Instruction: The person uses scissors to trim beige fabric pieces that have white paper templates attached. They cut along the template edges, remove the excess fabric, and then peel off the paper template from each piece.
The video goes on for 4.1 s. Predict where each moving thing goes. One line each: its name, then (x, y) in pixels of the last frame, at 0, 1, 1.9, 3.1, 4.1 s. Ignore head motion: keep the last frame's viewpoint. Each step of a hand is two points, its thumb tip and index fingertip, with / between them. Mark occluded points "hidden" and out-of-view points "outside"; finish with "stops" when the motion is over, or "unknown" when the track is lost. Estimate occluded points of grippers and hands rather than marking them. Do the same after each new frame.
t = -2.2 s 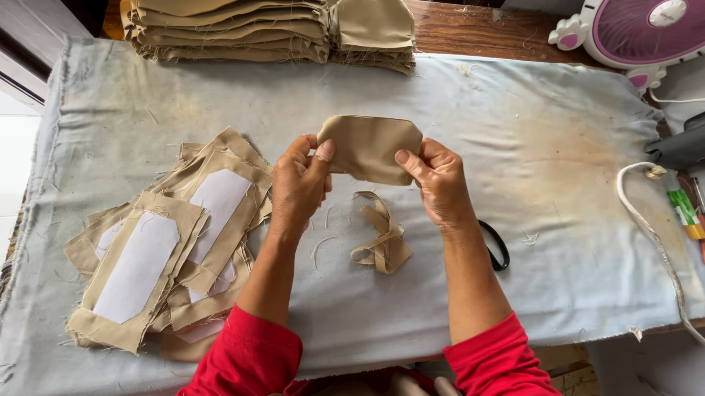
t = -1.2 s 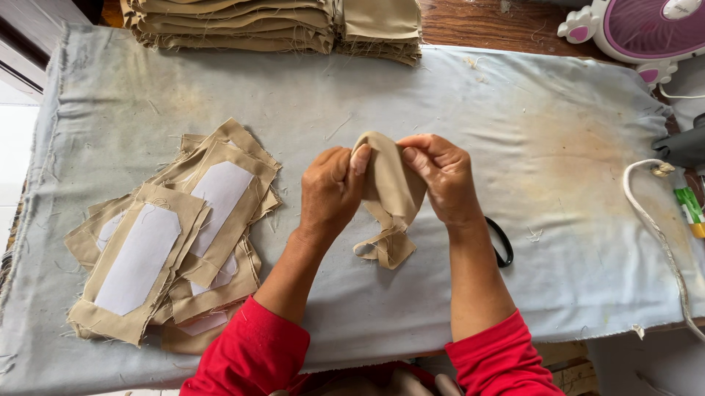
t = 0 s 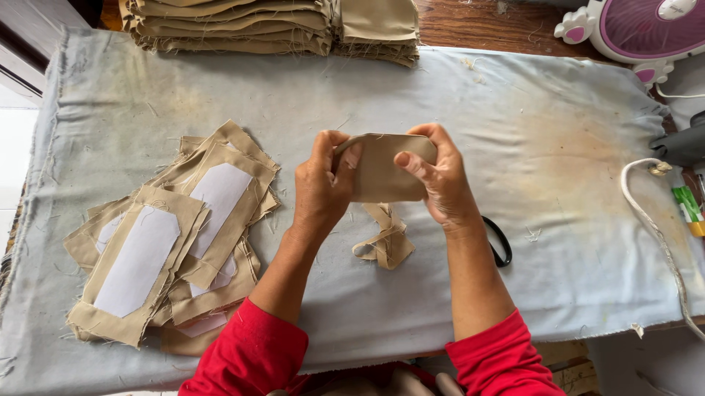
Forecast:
plain beige fabric flap: (386, 167) (414, 12) (376, 23) stops
beige fabric piece with white template: (138, 261) (138, 261) (138, 261) (157, 246) (345, 188)
left hand: (354, 149)/(349, 145) (334, 138)/(336, 123) (355, 161)/(361, 146) (187, 254)/(126, 200) (350, 198)/(359, 177)
right hand: (395, 155)/(408, 140) (441, 22)/(444, 16) (254, 180)/(256, 179) (185, 236)/(166, 219) (435, 207)/(428, 202)

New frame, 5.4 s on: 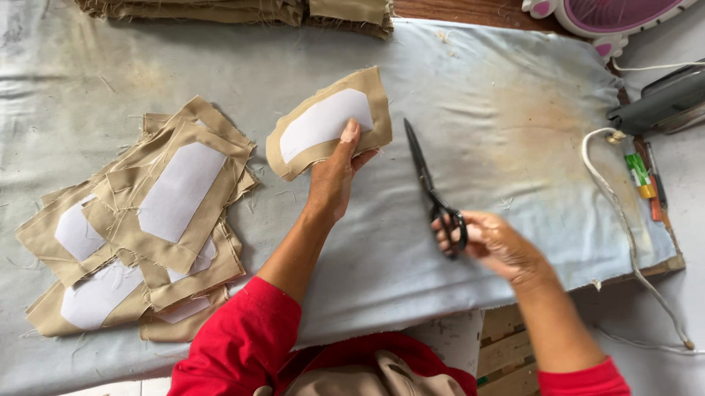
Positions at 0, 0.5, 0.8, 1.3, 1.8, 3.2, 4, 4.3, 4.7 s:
beige fabric piece with white template: (326, 123) (300, 116) (301, 116) (303, 117) (306, 118) (273, 65) (286, 77) (262, 69) (262, 60)
black scissors: (431, 194) (399, 208) (384, 207) (380, 191) (383, 194) (348, 124) (358, 144) (353, 149) (358, 141)
left hand: (355, 123)/(350, 113) (327, 114)/(324, 100) (342, 122)/(336, 106) (354, 129)/(347, 111) (357, 131)/(354, 116) (311, 62)/(288, 49) (317, 76)/(303, 62) (302, 78)/(292, 65) (304, 83)/(303, 70)
right hand: (453, 234)/(439, 220) (416, 264)/(389, 258) (389, 269)/(381, 259) (383, 248)/(379, 244) (380, 241)/(382, 249) (350, 174)/(341, 175) (348, 183)/(355, 200) (346, 192)/(355, 202) (361, 191)/(355, 193)

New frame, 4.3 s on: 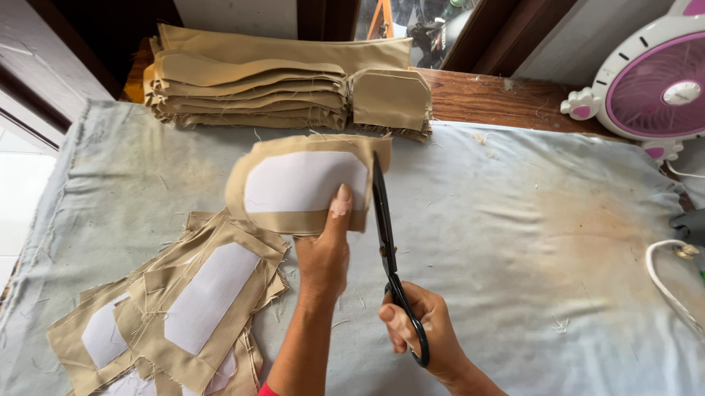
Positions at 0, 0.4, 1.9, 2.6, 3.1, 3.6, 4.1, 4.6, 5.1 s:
beige fabric piece with white template: (305, 181) (306, 179) (292, 169) (287, 171) (308, 180) (311, 180) (334, 187) (330, 183) (356, 195)
left hand: (343, 196)/(334, 178) (345, 205)/(345, 189) (306, 198)/(309, 176) (301, 199)/(304, 178) (317, 207)/(271, 135) (318, 207)/(274, 135) (338, 215)/(309, 143) (336, 213)/(304, 141) (355, 225)/(336, 153)
right hand: (380, 310)/(388, 320) (398, 323)/(389, 312) (396, 338)/(384, 323) (382, 324)/(394, 332) (391, 330)/(388, 325) (377, 317)/(399, 328) (394, 325)/(390, 322) (382, 312)/(394, 323) (391, 314)/(397, 321)

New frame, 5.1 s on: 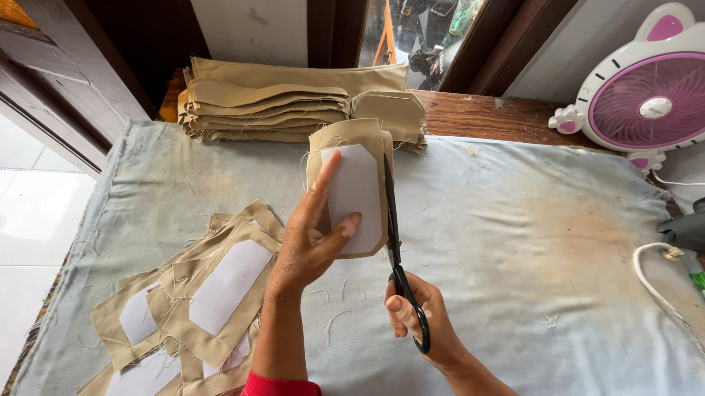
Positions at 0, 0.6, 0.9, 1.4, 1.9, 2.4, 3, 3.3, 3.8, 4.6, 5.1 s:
beige fabric piece with white template: (354, 194) (355, 200) (358, 201) (328, 212) (333, 215) (323, 220) (374, 200) (336, 179) (333, 180) (310, 193) (320, 195)
black scissors: (394, 250) (395, 248) (398, 249) (385, 255) (386, 255) (385, 254) (404, 244) (393, 249) (379, 264) (386, 251) (394, 248)
left hand: (353, 219)/(337, 159) (352, 220)/(347, 168) (355, 222)/(351, 169) (307, 224)/(329, 182) (311, 226)/(335, 187) (306, 216)/(299, 158) (367, 232)/(363, 243) (260, 199)/(307, 199) (260, 190)/(345, 179) (323, 189)/(320, 170) (339, 192)/(338, 174)
right hand: (386, 299)/(392, 309) (388, 302)/(388, 306) (386, 296)/(394, 309) (386, 315)/(385, 309) (383, 305)/(390, 312) (386, 304)/(398, 315) (394, 287)/(395, 302) (386, 296)/(394, 312) (382, 313)/(402, 323) (393, 305)/(384, 304) (391, 298)/(390, 307)

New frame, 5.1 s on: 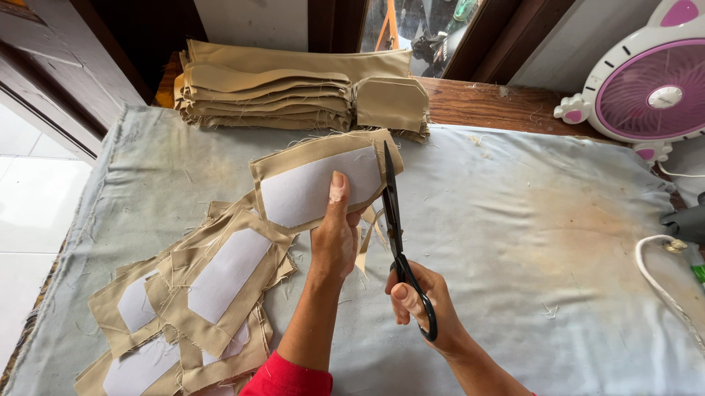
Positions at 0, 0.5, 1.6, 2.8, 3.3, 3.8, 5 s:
beige fabric piece with white template: (321, 183) (316, 183) (325, 188) (355, 187) (270, 157) (260, 157) (264, 158)
black scissors: (395, 236) (393, 238) (401, 237) (445, 203) (382, 244) (375, 251) (372, 251)
left hand: (340, 180)/(339, 162) (334, 180)/(332, 158) (351, 187)/(348, 167) (358, 227)/(356, 205) (287, 164)/(298, 155) (277, 161)/(294, 148) (278, 160)/(298, 150)
right hand: (393, 287)/(390, 295) (387, 287)/(398, 303) (392, 284)/(397, 299) (429, 246)/(423, 249) (392, 298)/(401, 304) (389, 300)/(401, 308) (378, 305)/(393, 307)

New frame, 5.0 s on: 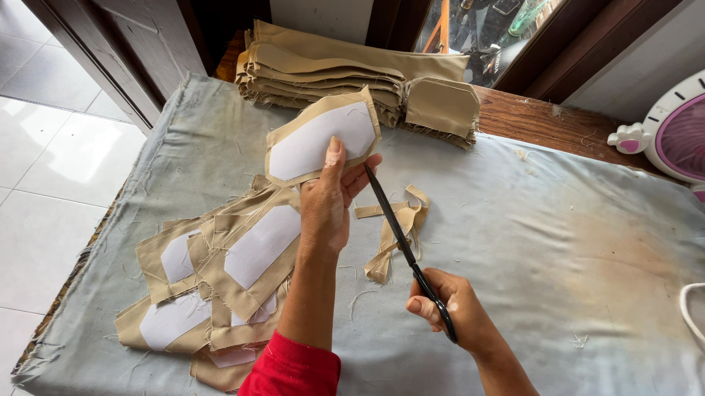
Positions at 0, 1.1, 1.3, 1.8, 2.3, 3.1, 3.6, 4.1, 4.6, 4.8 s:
beige fabric piece with white template: (322, 140) (331, 144) (341, 139) (427, 250) (451, 208) (320, 133) (320, 133) (312, 130) (325, 148) (323, 150)
black scissors: (407, 249) (413, 244) (451, 228) (490, 206) (512, 206) (417, 244) (417, 246) (416, 244) (417, 257) (416, 259)
left hand: (337, 143)/(353, 137) (348, 149)/(357, 141) (357, 171)/(347, 152) (418, 233)/(420, 227) (459, 232)/(452, 223) (339, 148)/(341, 141) (342, 148)/(342, 142) (343, 168)/(336, 144) (330, 180)/(339, 164) (329, 183)/(340, 173)
right hand: (406, 302)/(419, 307) (411, 295)/(427, 306) (439, 275)/(443, 282) (487, 251)/(468, 250) (475, 241)/(480, 256) (426, 294)/(436, 300) (428, 294)/(439, 301) (424, 300)/(436, 303) (433, 310)/(447, 313) (435, 312)/(451, 315)

